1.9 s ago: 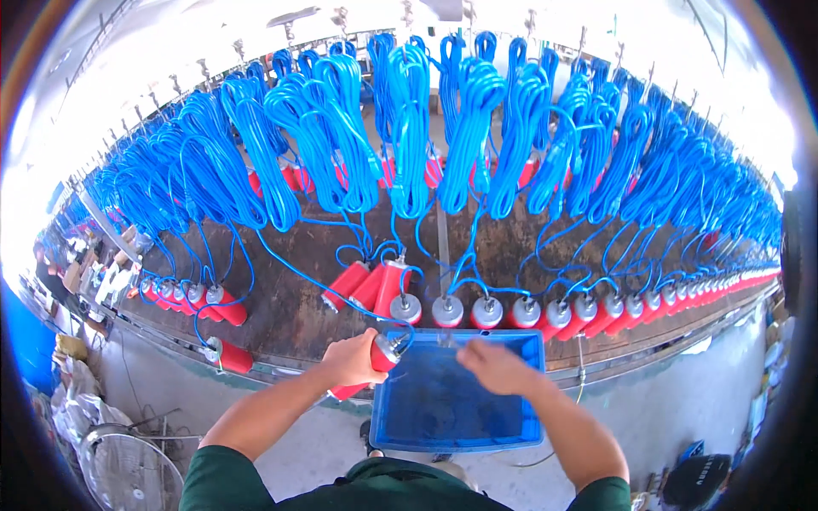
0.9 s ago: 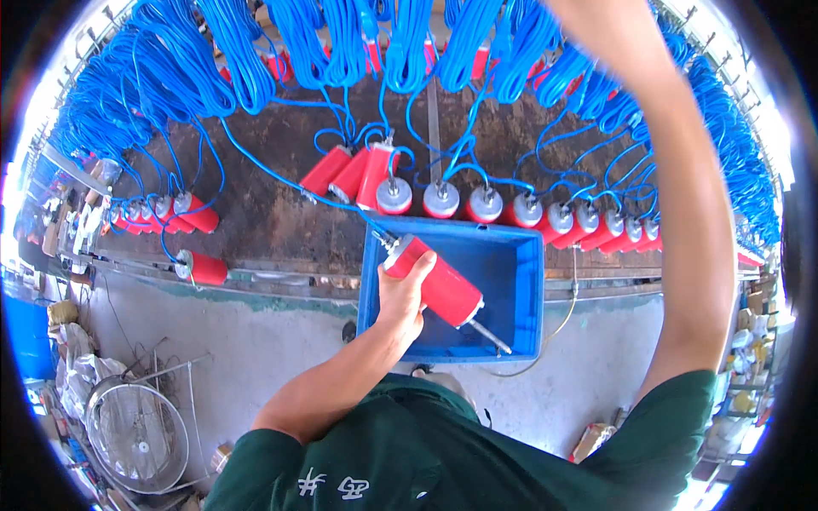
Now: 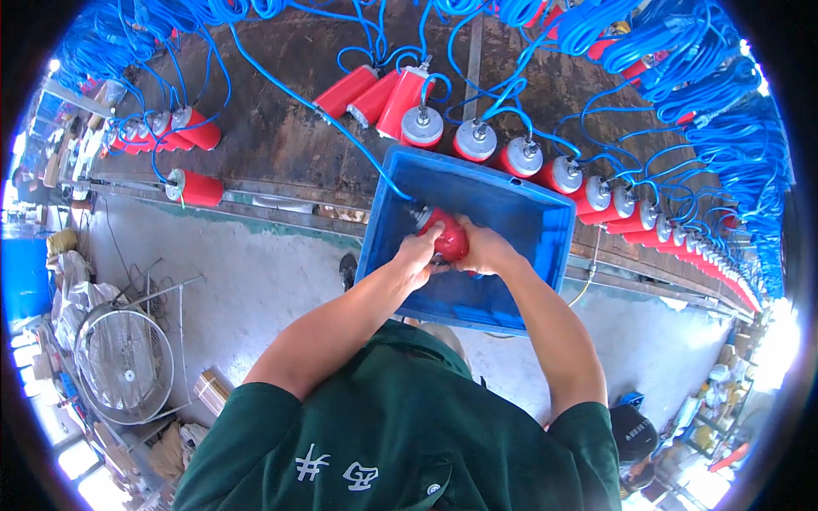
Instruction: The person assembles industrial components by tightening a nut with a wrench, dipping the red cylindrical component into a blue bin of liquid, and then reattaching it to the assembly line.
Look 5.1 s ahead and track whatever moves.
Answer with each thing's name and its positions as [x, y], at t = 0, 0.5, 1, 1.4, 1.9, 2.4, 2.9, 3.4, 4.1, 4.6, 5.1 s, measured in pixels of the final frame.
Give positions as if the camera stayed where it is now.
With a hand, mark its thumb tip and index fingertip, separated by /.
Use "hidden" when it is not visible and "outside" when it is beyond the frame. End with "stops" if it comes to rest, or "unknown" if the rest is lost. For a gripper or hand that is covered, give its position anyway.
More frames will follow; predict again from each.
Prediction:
red cylindrical motor with blue cable: [444, 235] [445, 236] [446, 237] [446, 237] [444, 237] [442, 231] [461, 206] [416, 203] [346, 197] [341, 191] [337, 191]
thin metal rod tool: hidden hidden hidden hidden hidden hidden hidden [486, 271] [414, 238] [405, 240] [404, 238]
left hand: [441, 220]/[442, 228] [442, 224]/[443, 233] [443, 227]/[441, 231] [444, 228]/[442, 233] [444, 229]/[442, 235] [446, 224]/[445, 229] [486, 230]/[437, 186] [414, 174]/[392, 158] [315, 174]/[331, 170] [311, 166]/[335, 165] [313, 165]/[337, 164]
right hand: [458, 268]/[458, 216] [457, 271]/[461, 216] [460, 270]/[462, 216] [460, 270]/[462, 215] [456, 272]/[461, 216] [456, 268]/[465, 212] [443, 252]/[475, 192] [467, 247]/[475, 220] [417, 247]/[425, 261] [420, 230]/[413, 253] [421, 254]/[422, 244]

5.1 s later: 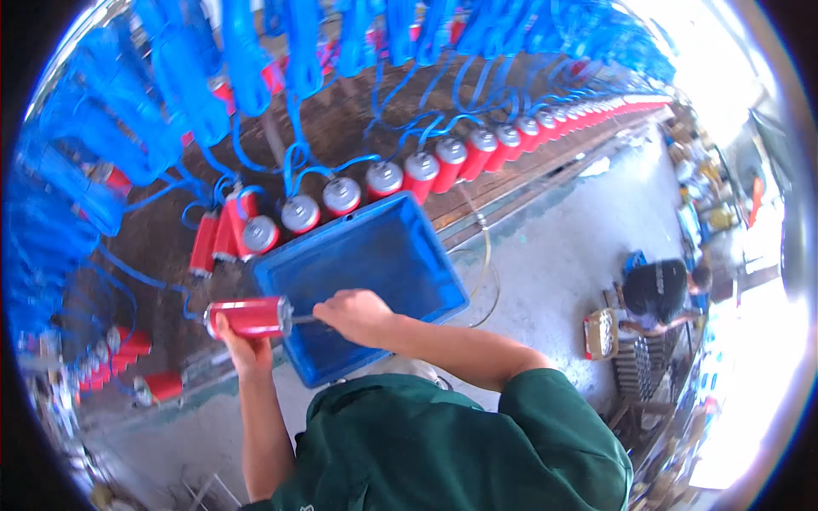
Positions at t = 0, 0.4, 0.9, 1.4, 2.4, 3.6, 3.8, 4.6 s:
red cylindrical motor with blue cable: [248, 318] [263, 309] [268, 307] [272, 303] [275, 303] [202, 351] [200, 362] [207, 358]
thin metal rod tool: [311, 318] [322, 313] [320, 317] [341, 317] [326, 307] [397, 301] [381, 305] [263, 331]
left hand: [218, 311]/[235, 298] [226, 304]/[244, 295] [233, 302]/[243, 294] [238, 296]/[244, 291] [243, 294]/[246, 290] [210, 362]/[186, 338] [211, 374]/[186, 346] [212, 354]/[192, 356]
right hand: [331, 320]/[327, 312] [334, 324]/[337, 314] [316, 316]/[328, 324] [320, 316]/[334, 324] [325, 323]/[336, 314] [379, 278]/[385, 283] [364, 280]/[369, 285] [255, 347]/[262, 336]

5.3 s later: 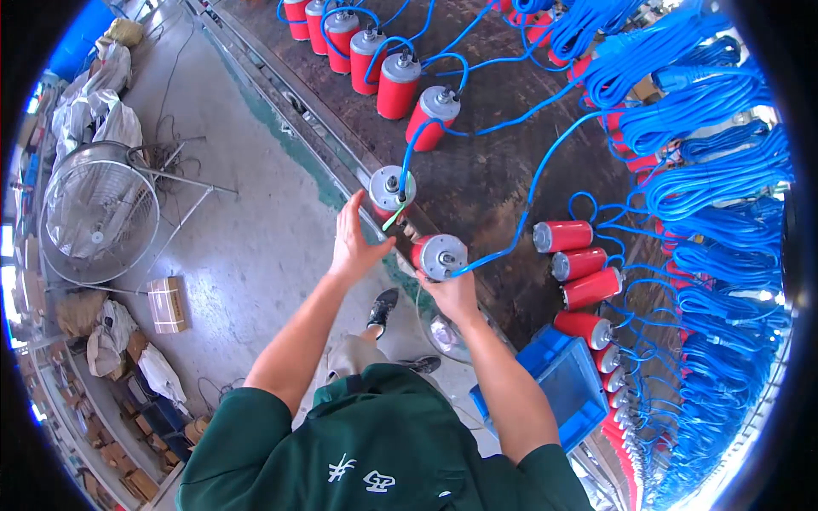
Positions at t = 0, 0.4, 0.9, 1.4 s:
red cylindrical motor with blue cable: [437, 257] [418, 232] [417, 230] [395, 219]
thin metal rod tool: hidden hidden [429, 261] [516, 368]
left hand: [389, 234]/[363, 194] [400, 220]/[384, 180] [396, 227]/[383, 173] [392, 288]/[388, 275]
right hand: [420, 275]/[443, 239] [407, 248]/[431, 211] [424, 264]/[451, 220] [506, 368]/[518, 366]

